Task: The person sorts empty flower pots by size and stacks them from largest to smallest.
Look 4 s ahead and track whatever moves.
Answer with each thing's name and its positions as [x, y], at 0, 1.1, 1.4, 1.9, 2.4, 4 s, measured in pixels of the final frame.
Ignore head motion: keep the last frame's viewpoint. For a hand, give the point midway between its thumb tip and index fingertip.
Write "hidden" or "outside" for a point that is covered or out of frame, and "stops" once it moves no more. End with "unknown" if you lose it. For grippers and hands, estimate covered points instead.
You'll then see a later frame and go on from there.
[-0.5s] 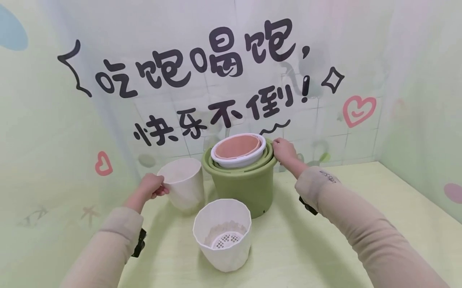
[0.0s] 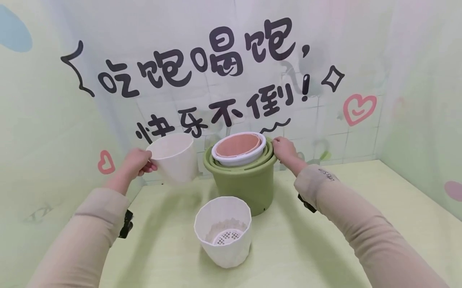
white faceted flower pot: [174, 158] [196, 121] [212, 120] [233, 126] [234, 134] [238, 139]
left hand: [147, 160] [167, 119] [184, 121] [205, 126] [209, 136] [192, 160]

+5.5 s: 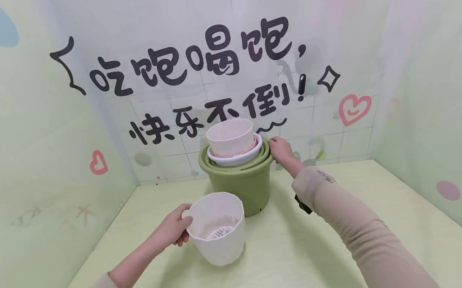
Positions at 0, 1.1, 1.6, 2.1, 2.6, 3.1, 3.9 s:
white faceted flower pot with perforated base: [217, 228] [196, 158] [202, 118] [213, 98] [222, 107] [227, 116] [229, 123]
left hand: [188, 212] [160, 143] [164, 110] [178, 95] [193, 109] [198, 115] [201, 122]

